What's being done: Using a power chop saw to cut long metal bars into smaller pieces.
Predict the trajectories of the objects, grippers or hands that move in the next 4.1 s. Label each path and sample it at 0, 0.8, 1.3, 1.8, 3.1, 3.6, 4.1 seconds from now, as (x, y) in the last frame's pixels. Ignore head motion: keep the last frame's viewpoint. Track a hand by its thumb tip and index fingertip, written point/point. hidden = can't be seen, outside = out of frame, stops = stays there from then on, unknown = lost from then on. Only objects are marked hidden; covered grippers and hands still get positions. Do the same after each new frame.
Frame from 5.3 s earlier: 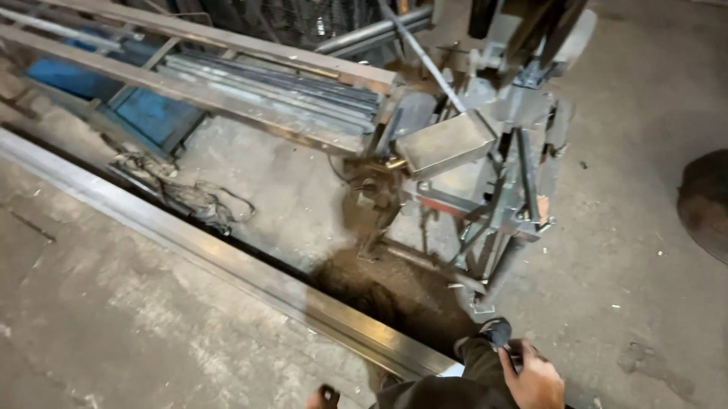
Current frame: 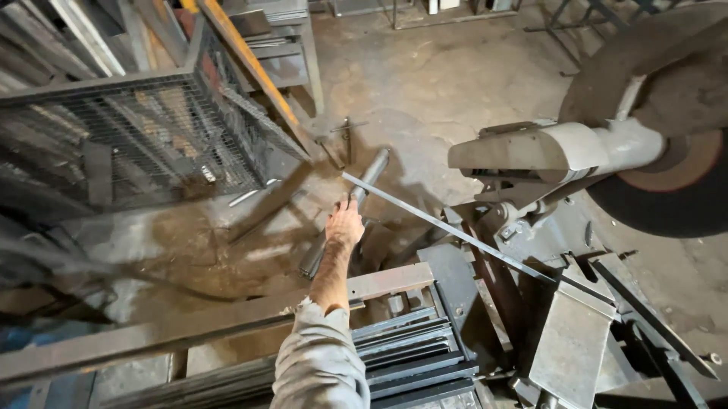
steel vise T-handle: (544, 401) (544, 401) (544, 401) outside outside outside outside
left hand: (359, 219)/(351, 193) (362, 224)/(357, 192) (395, 237)/(389, 214) (512, 363)/(506, 343) outside (532, 402)/(504, 375) (517, 396)/(500, 384)

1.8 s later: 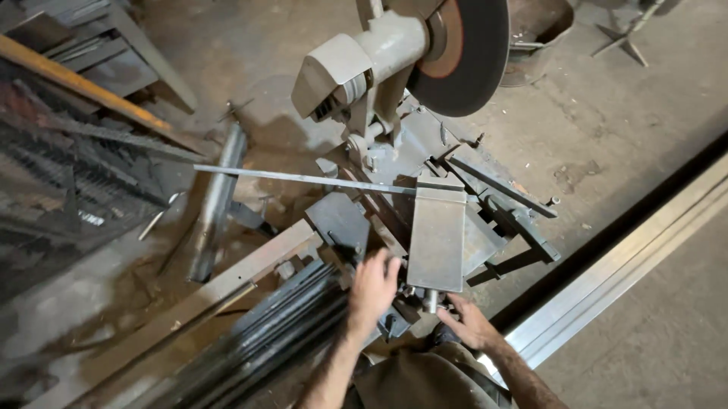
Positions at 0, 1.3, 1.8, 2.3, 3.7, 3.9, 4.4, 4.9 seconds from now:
steel vise T-handle: (432, 302) (446, 316) (440, 316) (433, 308) (432, 304) (421, 300) (455, 294) (446, 296)
left hand: (402, 265)/(398, 251) (427, 300)/(420, 308) (423, 291)/(398, 278) (413, 291)/(405, 287) (388, 278)/(395, 294) (404, 295)/(406, 304) (476, 282)/(479, 286) (439, 306)/(431, 292)
right hand: (438, 312)/(446, 292) (439, 318)/(439, 297) (424, 316)/(419, 315) (432, 313)/(420, 310) (505, 325)/(500, 324) (539, 335)/(541, 338) (570, 339)/(567, 329) (572, 338)/(569, 325)

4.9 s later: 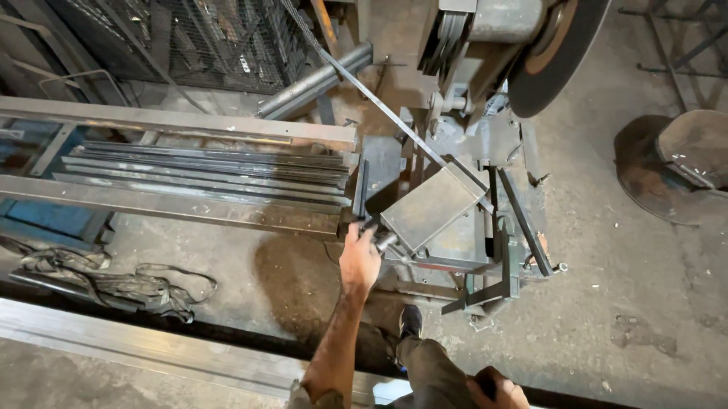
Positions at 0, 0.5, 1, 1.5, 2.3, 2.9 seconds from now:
long thin metal bar: (407, 130) (407, 130) (407, 130) (407, 130) (393, 113) (255, 283)
steel vise T-handle: (383, 243) (389, 241) (392, 249) (400, 264) (381, 262) hidden
left hand: (370, 239)/(373, 228) (397, 248)/(392, 244) (389, 239)/(409, 264) (392, 247)/(401, 256) (362, 318)/(360, 313) (196, 302)/(147, 271)
right hand: (469, 381)/(477, 373) (464, 381)/(470, 371) (445, 342)/(456, 338) (432, 276)/(441, 278) (390, 117)/(401, 123) (266, 292)/(257, 270)

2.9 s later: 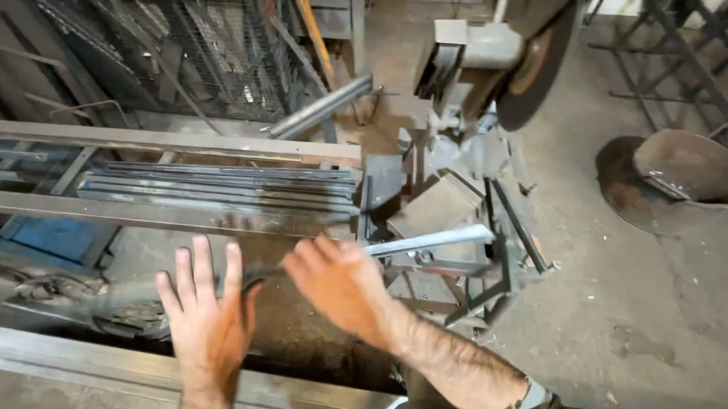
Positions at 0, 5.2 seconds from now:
long thin metal bar: (313, 264) (342, 139)
right hand: (319, 274)/(311, 254) (369, 155)/(382, 151)

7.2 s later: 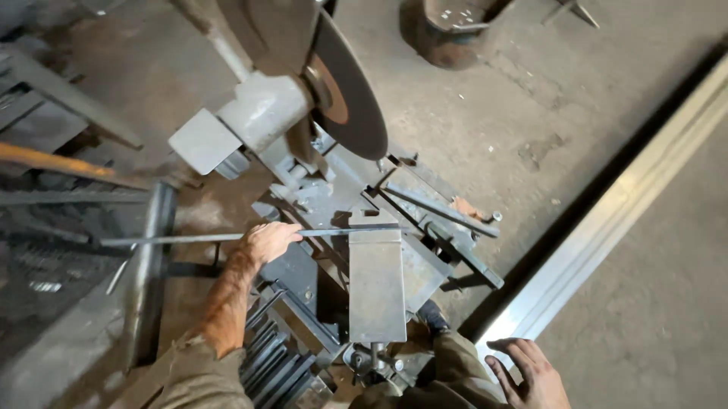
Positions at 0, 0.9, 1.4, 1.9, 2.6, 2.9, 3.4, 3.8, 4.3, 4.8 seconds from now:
long thin metal bar: (259, 236) (265, 232) (262, 229) (262, 231) (265, 231) (275, 228) (280, 227) stops
left hand: (298, 241)/(297, 235) (306, 231)/(303, 223) (306, 230)/(302, 225) (309, 234)/(307, 222) (329, 229)/(332, 224) (327, 226)/(331, 219) (326, 225)/(331, 214) (327, 227)/(334, 217) (323, 228)/(334, 215) (318, 228)/(321, 215)
right hand: (489, 359)/(493, 345) (454, 341)/(467, 323) (383, 373)/(415, 340) (411, 305)/(423, 297) (430, 340)/(430, 340) (428, 340)/(435, 339) (434, 339)/(442, 339) (404, 355)/(415, 342) (363, 375)/(381, 350) (385, 346)/(387, 345)

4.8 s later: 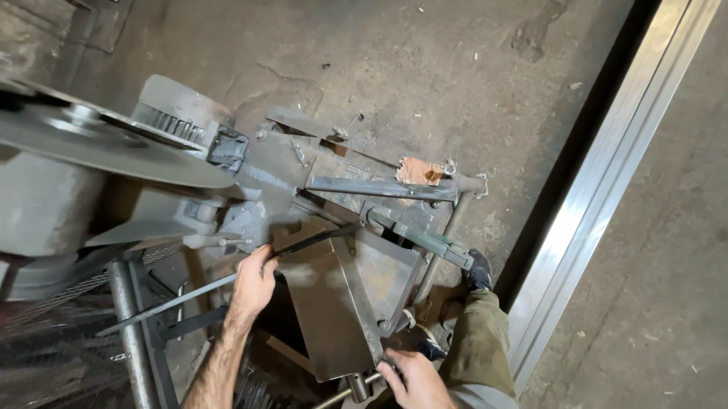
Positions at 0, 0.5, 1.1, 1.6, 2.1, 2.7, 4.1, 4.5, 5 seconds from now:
long thin metal bar: (233, 278) (235, 278) (229, 280) (219, 284) (209, 286) (207, 287) stops
steel vise T-handle: (357, 389) (363, 386) (359, 389) (365, 378) (353, 387) (345, 389) (346, 379) (344, 385) (348, 381)
left hand: (270, 262)/(269, 245) (273, 260)/(270, 247) (273, 259)/(272, 244) (276, 252)/(272, 239) (274, 255)/(274, 240) (273, 251)/(272, 235) stops
right hand: (380, 366)/(385, 358) (367, 389)/(352, 390) (376, 391)/(402, 345) (386, 360)/(390, 346) (359, 387)/(388, 340) (376, 355)/(349, 373) (339, 387)/(377, 333) (343, 379)/(366, 348) (348, 365)/(373, 372)

